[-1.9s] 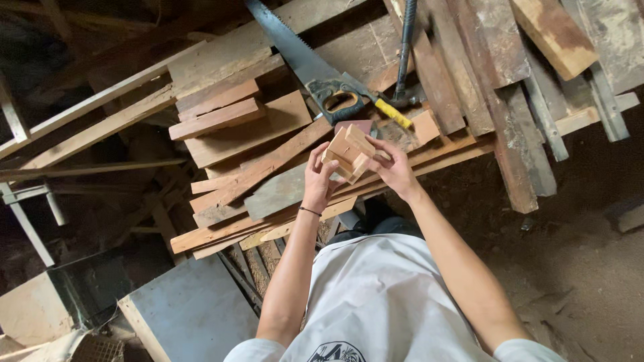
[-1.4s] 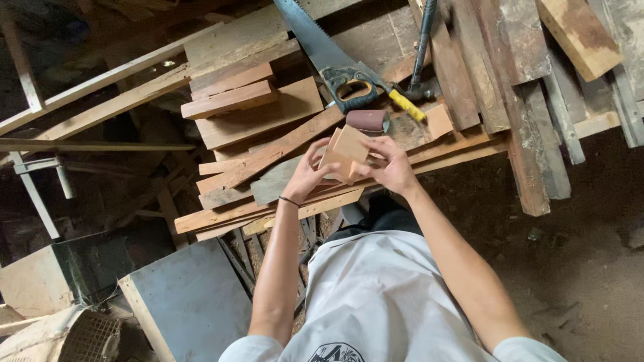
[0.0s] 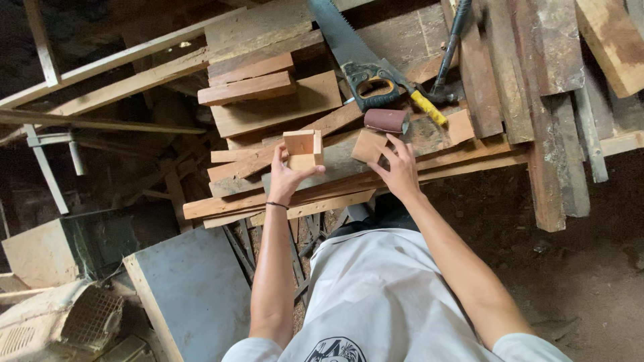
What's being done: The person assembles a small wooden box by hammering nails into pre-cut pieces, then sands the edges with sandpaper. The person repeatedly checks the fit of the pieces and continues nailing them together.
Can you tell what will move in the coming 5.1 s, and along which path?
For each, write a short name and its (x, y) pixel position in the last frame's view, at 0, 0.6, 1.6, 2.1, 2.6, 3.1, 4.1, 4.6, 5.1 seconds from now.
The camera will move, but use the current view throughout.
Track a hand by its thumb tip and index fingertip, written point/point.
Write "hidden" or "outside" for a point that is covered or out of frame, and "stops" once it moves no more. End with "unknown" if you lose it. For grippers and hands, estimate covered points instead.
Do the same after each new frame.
small open wooden box: (303, 150) (356, 149) (319, 150) (318, 156) (301, 155) (296, 156) stops
tan square wood piece: (368, 147) (462, 119) (349, 144) (346, 146) (353, 142) (347, 141) (345, 113) (348, 114) (350, 111)
pinkish square wood piece: (460, 127) (491, 139) (357, 151) (351, 154) (359, 148) (365, 159) (362, 152) stops
maroon sandpaper roll: (386, 121) (386, 121) (386, 121) (386, 121) (386, 121) (386, 121) (369, 111) (367, 100) (370, 94)
left hand: (323, 168)/(294, 143) (367, 175)/(341, 137) (335, 171)/(304, 129) (333, 177)/(301, 137) (319, 170)/(291, 135) (346, 134)/(339, 123) (346, 112)/(333, 97) (347, 111)/(335, 97) (346, 106)/(337, 95)
right hand: (369, 163)/(378, 144) (443, 128)/(469, 112) (356, 144)/(349, 139) (355, 144)/(347, 141) (360, 146)/(356, 130) (366, 137)/(357, 130) (366, 118)/(380, 84) (362, 112)/(368, 74) (364, 104)/(368, 68)

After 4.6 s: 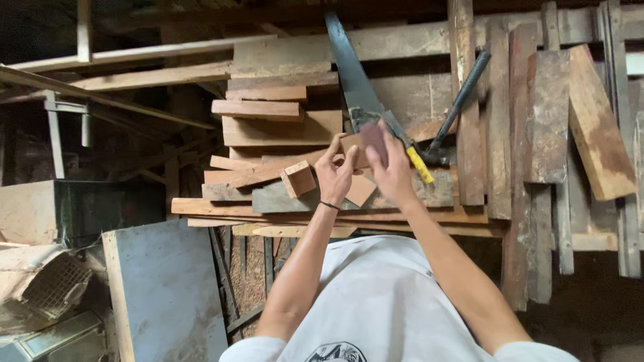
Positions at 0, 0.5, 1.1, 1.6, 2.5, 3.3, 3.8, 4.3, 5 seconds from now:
tan square wood piece: (354, 150) (357, 147) (354, 136) (346, 129) (352, 134) (354, 142) (343, 135) (333, 134) (345, 138)
maroon sandpaper roll: (374, 144) (378, 139) (378, 134) (379, 140) (377, 136) (379, 121) (373, 136) (371, 152) (380, 133)
left hand: (354, 147)/(347, 131) (354, 142)/(349, 129) (354, 127)/(347, 113) (342, 124)/(338, 110) (347, 131)/(346, 118) (351, 138)/(348, 124) (339, 133)/(335, 119) (331, 128)/(329, 114) (342, 135)/(336, 128)
right hand: (367, 152)/(381, 120) (371, 145)/(382, 115) (371, 143)/(378, 111) (376, 137)/(381, 110) (377, 134)/(381, 109) (374, 125)/(385, 95) (373, 138)/(375, 114) (367, 149)/(366, 125) (376, 133)/(387, 102)

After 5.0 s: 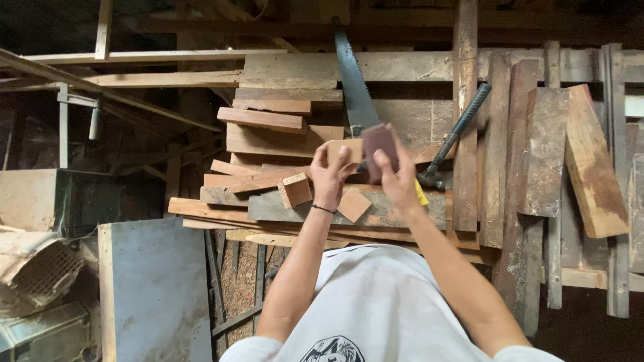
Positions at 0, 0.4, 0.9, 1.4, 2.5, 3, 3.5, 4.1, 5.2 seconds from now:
tan square wood piece: (345, 153) (361, 159) (347, 143) (360, 156) (343, 151) (343, 134) (352, 146) (343, 141) (356, 155)
maroon sandpaper roll: (379, 151) (390, 139) (373, 155) (383, 140) (365, 156) (382, 145) (378, 144) (375, 158) (369, 144)
left hand: (343, 150)/(337, 143) (360, 157)/(355, 153) (346, 149)/(340, 139) (360, 155)/(351, 147) (347, 153)/(340, 145) (341, 134)/(328, 121) (350, 145)/(343, 134) (340, 140)/(338, 131) (348, 144)/(365, 139)
right hand: (376, 151)/(388, 122) (384, 144)/(388, 125) (372, 156)/(387, 130) (377, 145)/(382, 129) (361, 152)/(369, 123) (377, 151)/(390, 120) (374, 147)/(385, 119) (375, 158)/(381, 134) (361, 151)/(369, 124)

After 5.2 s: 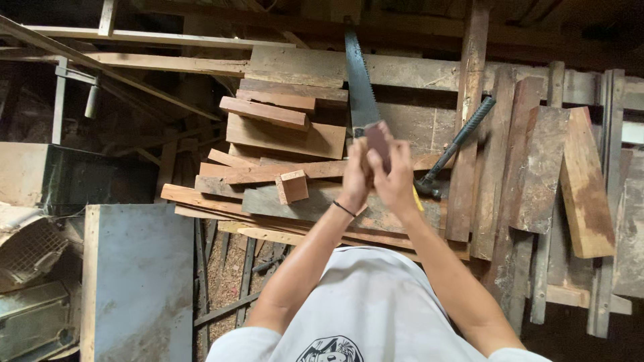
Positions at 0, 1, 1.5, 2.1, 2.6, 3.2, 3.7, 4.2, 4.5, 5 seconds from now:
tan square wood piece: (362, 156) (356, 151) (358, 147) (361, 155) (363, 151) (366, 149) (357, 156) (361, 161) (333, 138) (354, 148)
maroon sandpaper roll: (378, 146) (387, 149) (390, 148) (389, 152) (386, 146) (407, 136) (396, 161) (392, 154) (398, 157) (391, 148)
left hand: (356, 144)/(372, 141) (370, 161)/(356, 133) (365, 161)/(356, 130) (372, 168)/(363, 138) (357, 138)/(370, 147) (365, 151)/(368, 145) (368, 165)/(359, 142) (370, 170)/(364, 149) (330, 134)/(338, 124) (354, 157)/(351, 134)
right hand: (370, 152)/(380, 126) (385, 151)/(390, 126) (389, 149)/(395, 126) (388, 146)/(391, 133) (384, 150)/(394, 122) (401, 137)/(408, 118) (394, 161)/(394, 141) (393, 159)/(394, 139) (396, 162)/(399, 139) (390, 148)/(399, 126)

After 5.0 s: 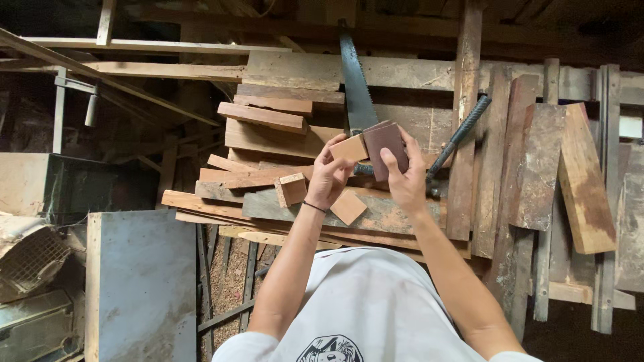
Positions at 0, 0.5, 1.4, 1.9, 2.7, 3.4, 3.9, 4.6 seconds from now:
tan square wood piece: (349, 151) (344, 154) (351, 162) (345, 158) (344, 164) (352, 169) (354, 167) (347, 153)
maroon sandpaper roll: (385, 150) (379, 157) (371, 148) (358, 167) (353, 171) (369, 164) (373, 162) (373, 154)
left hand: (350, 159)/(346, 137) (352, 152)/(347, 144) (328, 149)/(355, 145) (325, 144)/(358, 139) (332, 151)/(364, 147) (332, 153)/(361, 151) (333, 151)/(363, 148) (325, 140)/(355, 136)
right hand: (385, 150)/(394, 128) (381, 157)/(388, 140) (362, 157)/(370, 133) (356, 173)/(358, 150) (354, 174)/(355, 150) (366, 168)/(372, 144) (368, 168)/(376, 147) (369, 165)/(383, 144)

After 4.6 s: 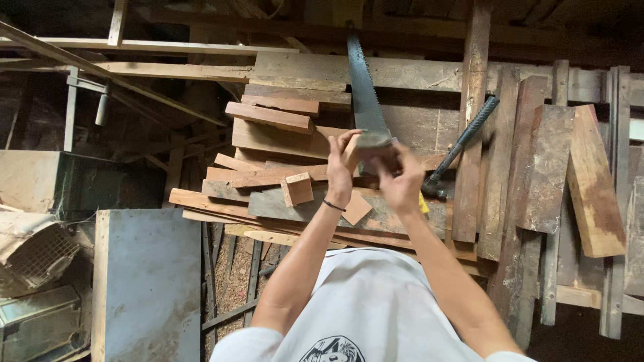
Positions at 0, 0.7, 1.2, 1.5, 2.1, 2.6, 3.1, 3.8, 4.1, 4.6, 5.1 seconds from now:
maroon sandpaper roll: (377, 153) (389, 137) (383, 148) (387, 141) (379, 149) (374, 156) (397, 153) (379, 141) (376, 142) (377, 157) (365, 173)
left hand: (330, 139)/(360, 135) (334, 140)/(365, 127) (331, 136)/(365, 127) (336, 139)/(369, 134) (328, 141)/(359, 132) (327, 140)/(361, 134) (342, 148)/(357, 138) (356, 146)/(359, 137) (347, 139)/(353, 137) (349, 142)/(353, 139) (340, 135)/(344, 132)
right hand: (374, 165)/(388, 144) (374, 146)/(382, 127) (375, 158)/(375, 140) (376, 155)/(376, 141) (371, 157)/(375, 143) (369, 163)/(371, 149) (389, 160)/(397, 139) (375, 149)/(384, 129) (370, 149)/(376, 134) (372, 158)/(375, 144) (367, 175)/(360, 158)

